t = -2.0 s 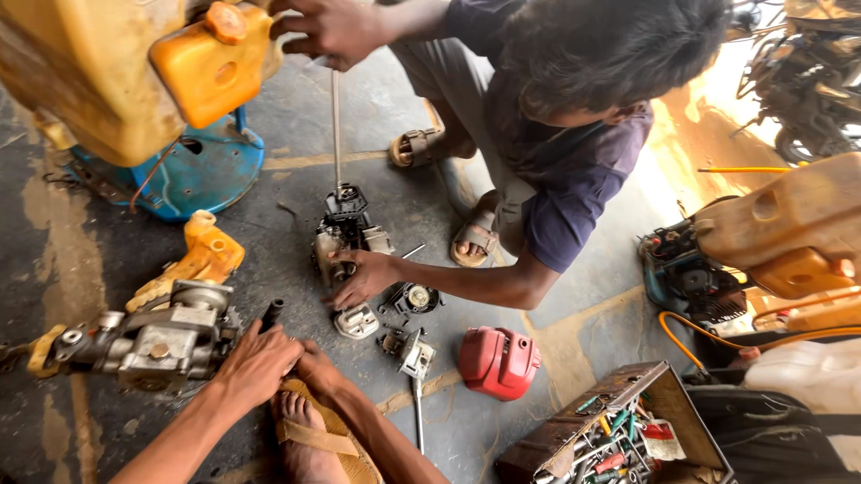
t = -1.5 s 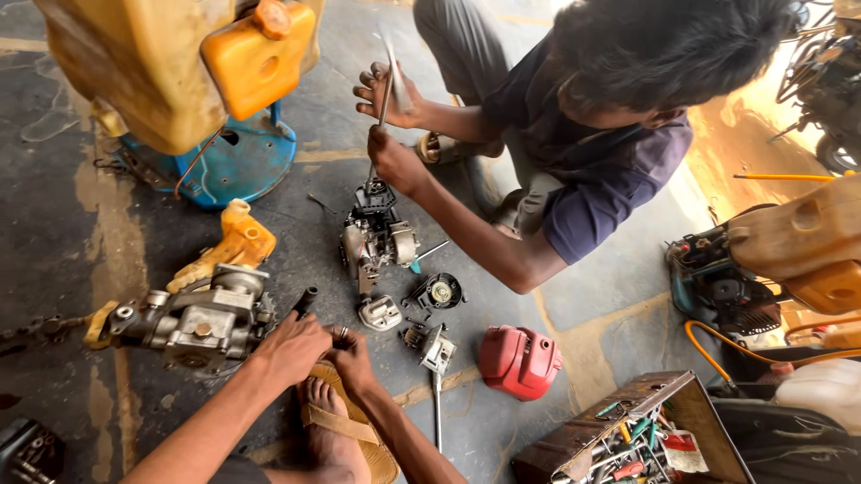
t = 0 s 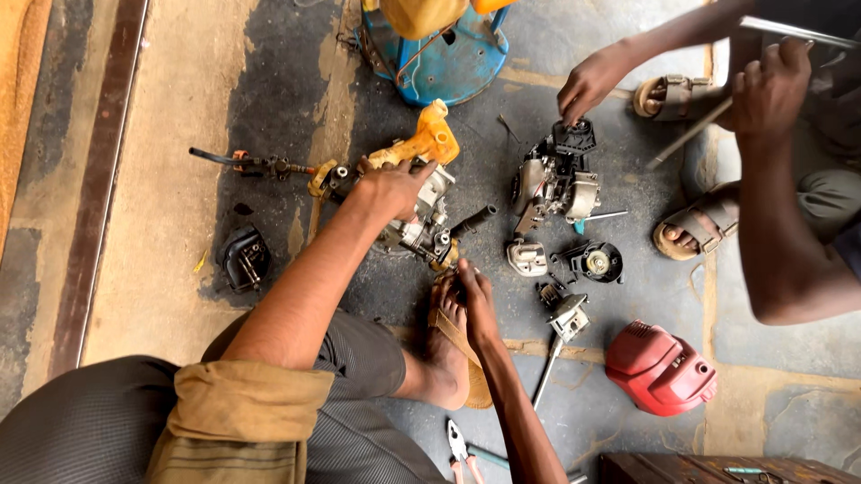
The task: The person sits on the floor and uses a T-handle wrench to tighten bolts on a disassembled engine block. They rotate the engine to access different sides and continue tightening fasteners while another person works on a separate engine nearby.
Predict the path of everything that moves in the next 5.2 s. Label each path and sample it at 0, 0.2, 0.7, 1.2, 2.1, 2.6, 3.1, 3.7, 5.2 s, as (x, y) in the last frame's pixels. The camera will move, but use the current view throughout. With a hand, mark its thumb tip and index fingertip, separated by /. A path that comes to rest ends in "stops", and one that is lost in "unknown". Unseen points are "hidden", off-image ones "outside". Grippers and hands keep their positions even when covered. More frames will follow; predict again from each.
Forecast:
black hose with yellow fittings: (323, 179) (323, 179) (323, 179) (323, 179) (323, 179) (323, 179) (323, 179) (323, 179) (332, 208)
handful of long bolts: (461, 269) (464, 276) (481, 294) (520, 347) (336, 301) (161, 257) (216, 257) (215, 269) (215, 269)
left hand: (409, 218)/(435, 160) (411, 222)/(434, 162) (407, 217)/(436, 165) (432, 213)/(458, 167) (463, 272)/(467, 225) (193, 221)/(224, 209) (249, 247)/(222, 223) (240, 206)/(206, 166) (326, 242)/(342, 200)
right hand: (462, 266)/(451, 280) (458, 268)/(451, 281) (468, 286)/(473, 280) (528, 346)/(523, 359) (424, 341)/(413, 275) (668, 216)/(580, 204) (569, 282)/(524, 281) (581, 329)/(553, 330) (486, 272)/(486, 242)

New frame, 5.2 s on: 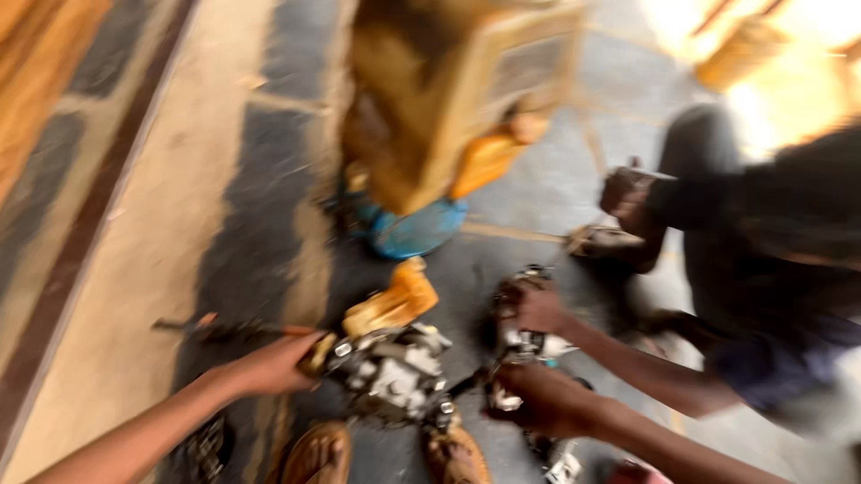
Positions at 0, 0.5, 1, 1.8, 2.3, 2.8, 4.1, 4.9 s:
grey metal engine block: (393, 376) (383, 392) (383, 395) (419, 368) (446, 348) (468, 352) (400, 380) (397, 394)
black hose with yellow fittings: (318, 354) (309, 371) (309, 372) (339, 411) (350, 410) (356, 353) (251, 325) (251, 325)
small metal valve head: (343, 358) (333, 373) (335, 373) (370, 315) (405, 288) (430, 283) (425, 341) (433, 355)
small metal valve head: (437, 409) (433, 427) (434, 424) (454, 438) (472, 422) (485, 433) (362, 414) (354, 417)
left hand: (313, 391)/(323, 341) (310, 391)/(301, 389) (291, 390)/(309, 371) (308, 382)/(297, 391) (335, 369)/(337, 376) (305, 315)/(310, 325) (380, 406)/(380, 413) (370, 414)/(357, 399)
right hand: (485, 415)/(477, 381) (407, 353)/(399, 346) (407, 356)/(404, 343) (465, 347)/(448, 329) (500, 320)/(478, 306) (525, 320)/(501, 292) (442, 407)/(430, 420) (435, 339)/(429, 334)

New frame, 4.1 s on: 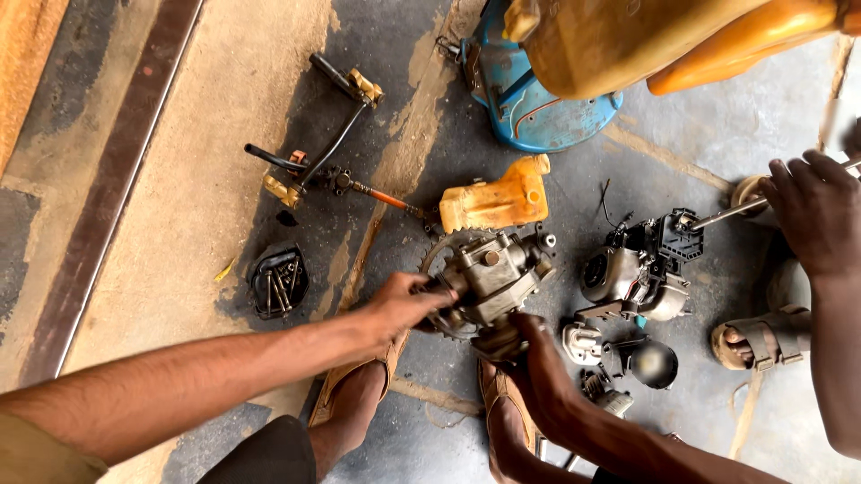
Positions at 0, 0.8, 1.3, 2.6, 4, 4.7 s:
grey metal engine block: (487, 280) (480, 294) (471, 308) (492, 323) (491, 320) (485, 315)
small metal valve head: (535, 250) (537, 270) (531, 284) (566, 301) (569, 400) (564, 397)
left hand: (456, 296)/(451, 299) (445, 302)/(431, 277) (440, 323)/(410, 278) (501, 377)/(512, 269) (493, 362)/(511, 266) (478, 369)/(504, 259)
right hand: (523, 323)/(501, 327) (542, 249)/(531, 237) (516, 301)/(509, 282) (560, 308)/(555, 293) (548, 409)/(568, 385) (553, 404)/(574, 380)

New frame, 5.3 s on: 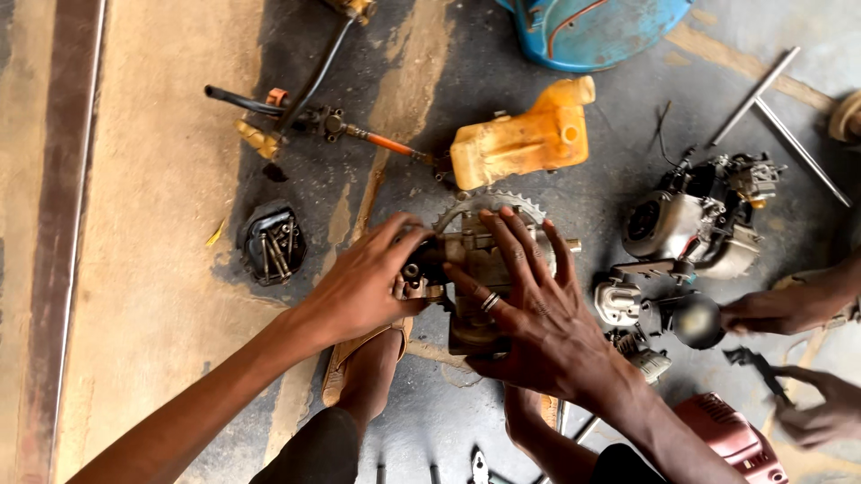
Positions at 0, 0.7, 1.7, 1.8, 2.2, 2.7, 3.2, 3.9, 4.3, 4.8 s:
grey metal engine block: (482, 285) (488, 276) (487, 276) (485, 275) (484, 276) (483, 277) (480, 280) (507, 269) (512, 276) (519, 269)
small metal valve head: (422, 266) (423, 258) (422, 252) (418, 250) (417, 253) (412, 257) (405, 254) (335, 217) (358, 179) (344, 167)
left hand: (426, 317)/(428, 233) (451, 261)/(449, 252) (452, 271)/(451, 243) (444, 267)/(444, 246) (444, 272)/(444, 246) (441, 269)/(442, 246) (433, 268)/(434, 248) (361, 219)/(359, 211) (368, 192)/(358, 178) (349, 186)/(349, 166)
right hand: (476, 369)/(449, 267) (502, 374)/(481, 284) (507, 368)/(482, 281) (507, 370)/(482, 281) (504, 368)/(480, 283) (505, 369)/(480, 281) (501, 372)/(475, 285) (499, 360)/(486, 280) (518, 371)/(493, 274) (520, 368)/(497, 271)

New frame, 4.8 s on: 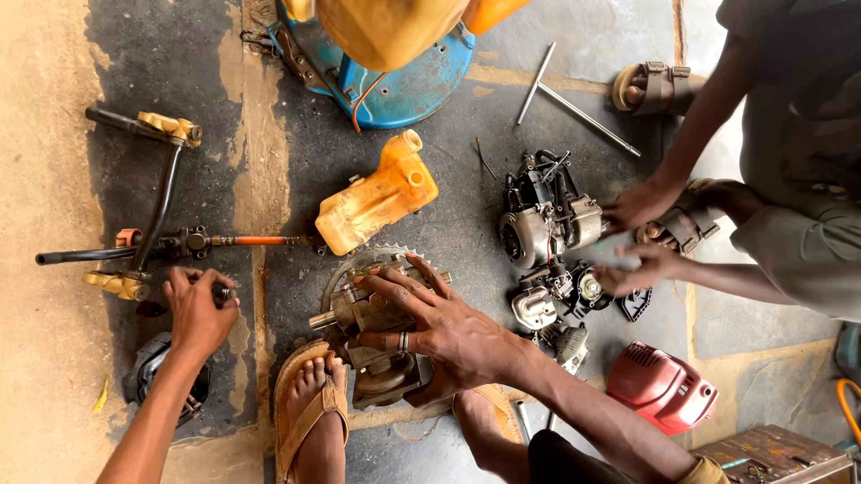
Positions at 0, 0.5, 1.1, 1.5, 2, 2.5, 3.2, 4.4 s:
grey metal engine block: (381, 329) (377, 334) (379, 326) (375, 335) (386, 323) (390, 320) (385, 317) (405, 296)
small metal valve head: (219, 293) (223, 296) (193, 311) stops
left hand: (234, 308)/(227, 289) (233, 309)/(226, 288) (297, 296)/(290, 251) (332, 374)/(348, 269) (375, 415)/(349, 278) (383, 415)/(371, 285) (379, 412)/(401, 291) (393, 344)/(392, 261)
right hand: (419, 416)/(359, 341) (425, 418)/(353, 341) (414, 415)/(352, 340) (410, 412)/(357, 341) (426, 392)/(416, 270) (433, 362)/(427, 259) (416, 337)/(395, 241) (420, 315)/(432, 276)

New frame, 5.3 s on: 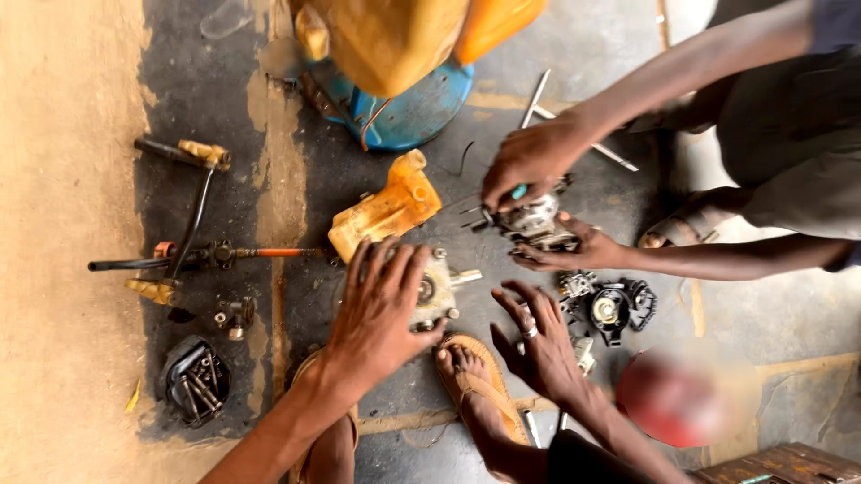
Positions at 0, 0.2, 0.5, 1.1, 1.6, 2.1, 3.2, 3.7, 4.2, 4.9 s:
grey metal engine block: (420, 289) (416, 286) (388, 293) (391, 248) (397, 233) (385, 251) (390, 248) (396, 247) (407, 256) (396, 247)
steel T-handle wrench: hidden hidden (540, 444) (549, 449) (598, 450) (741, 325) (640, 266) (577, 313) (555, 328) (561, 366)
left hand: (442, 328)/(420, 246) (439, 324)/(413, 237) (396, 336)/(379, 238) (417, 276)/(386, 208) (423, 261)/(393, 188) (416, 261)/(394, 190) (431, 254)/(403, 184) (436, 257)/(407, 190) (436, 273)/(430, 209) (437, 268)/(429, 197)
right hand: (495, 332)/(499, 292) (541, 384)/(537, 354) outside/(573, 455) outside/(574, 472) (603, 435)/(601, 426) (765, 374)/(778, 369) (759, 220)/(735, 209) (686, 259)/(718, 270) (575, 242)/(684, 225) (781, 437)/(664, 278)

